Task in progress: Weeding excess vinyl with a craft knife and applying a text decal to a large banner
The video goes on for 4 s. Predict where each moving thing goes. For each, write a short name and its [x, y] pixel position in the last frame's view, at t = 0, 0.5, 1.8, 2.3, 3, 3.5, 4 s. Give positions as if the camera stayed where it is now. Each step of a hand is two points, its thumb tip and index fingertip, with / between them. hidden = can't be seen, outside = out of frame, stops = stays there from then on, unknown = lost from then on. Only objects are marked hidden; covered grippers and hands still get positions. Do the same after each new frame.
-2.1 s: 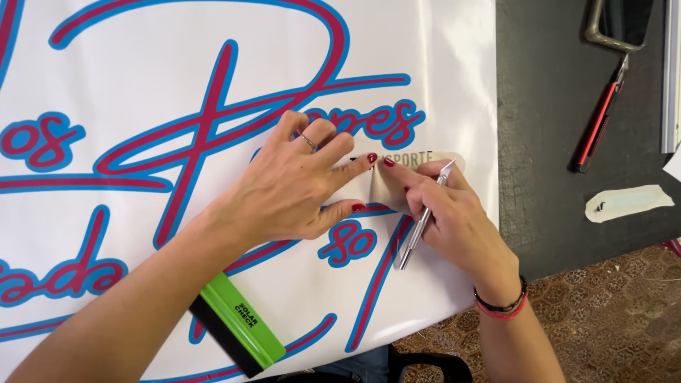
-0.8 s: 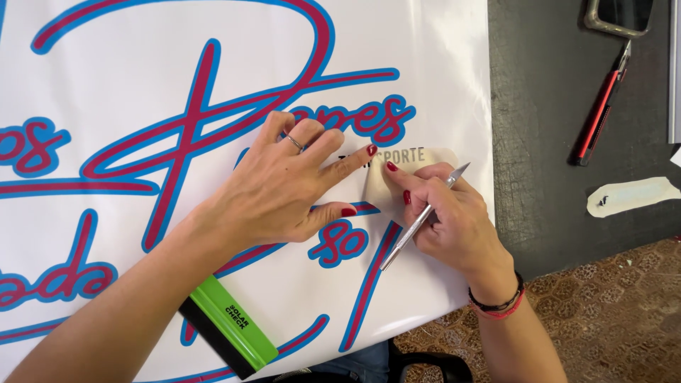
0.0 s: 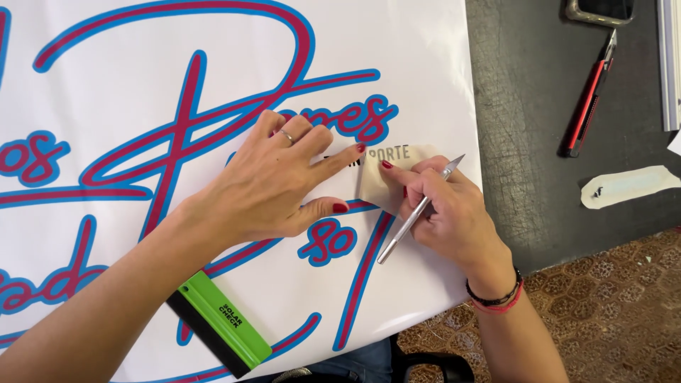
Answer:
silver craft knife: [419, 210] [422, 205] [425, 198] [432, 194] [442, 195] [428, 252] [409, 228]
left hand: [345, 206]/[358, 149] [349, 218]/[362, 153] [360, 215]/[371, 153] [357, 209]/[367, 152] [353, 212]/[367, 151] [349, 210]/[367, 151] [357, 211]/[364, 152]
right hand: [407, 187]/[390, 169] [410, 188]/[391, 171] [399, 177]/[414, 187] [410, 179]/[426, 193] [412, 191]/[441, 195] [385, 239]/[422, 245] [394, 202]/[401, 212]

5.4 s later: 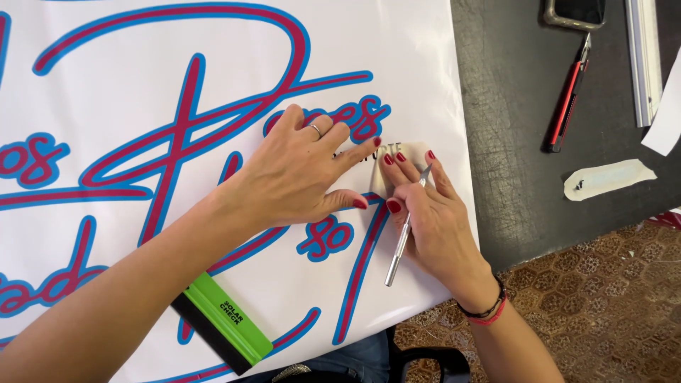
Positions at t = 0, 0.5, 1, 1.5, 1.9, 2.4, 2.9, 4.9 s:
silver craft knife: [408, 227] [409, 226] [418, 229] [417, 230] [420, 234] [425, 236] [426, 239] [501, 285]
beige transfer tape of the text decal: [399, 167] [401, 168] [403, 168] [403, 168] [406, 168] [410, 168] [412, 169] [526, 308]
left hand: [372, 204]/[371, 140] [376, 205]/[376, 149] [373, 202]/[377, 148] [388, 200]/[391, 144] [384, 200]/[389, 144] [383, 200]/[390, 143] [395, 198]/[397, 140] unknown
right hand: [403, 198]/[400, 208] [401, 196]/[401, 206] [412, 200]/[407, 199] [409, 199]/[407, 199] [415, 201]/[405, 186] [421, 203]/[413, 176] [424, 207]/[415, 196] [541, 284]/[522, 298]

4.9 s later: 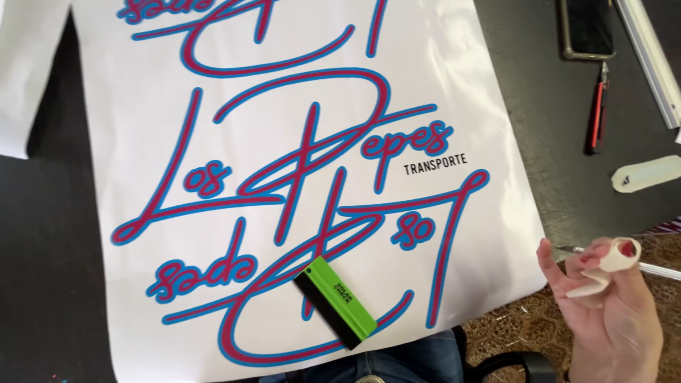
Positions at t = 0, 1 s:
silver craft knife: [580, 251] [576, 309]
large white banner with red and blue lettering: [303, 165] [317, 156]
right hand: [615, 245]/[600, 259] [648, 286]/[652, 285]

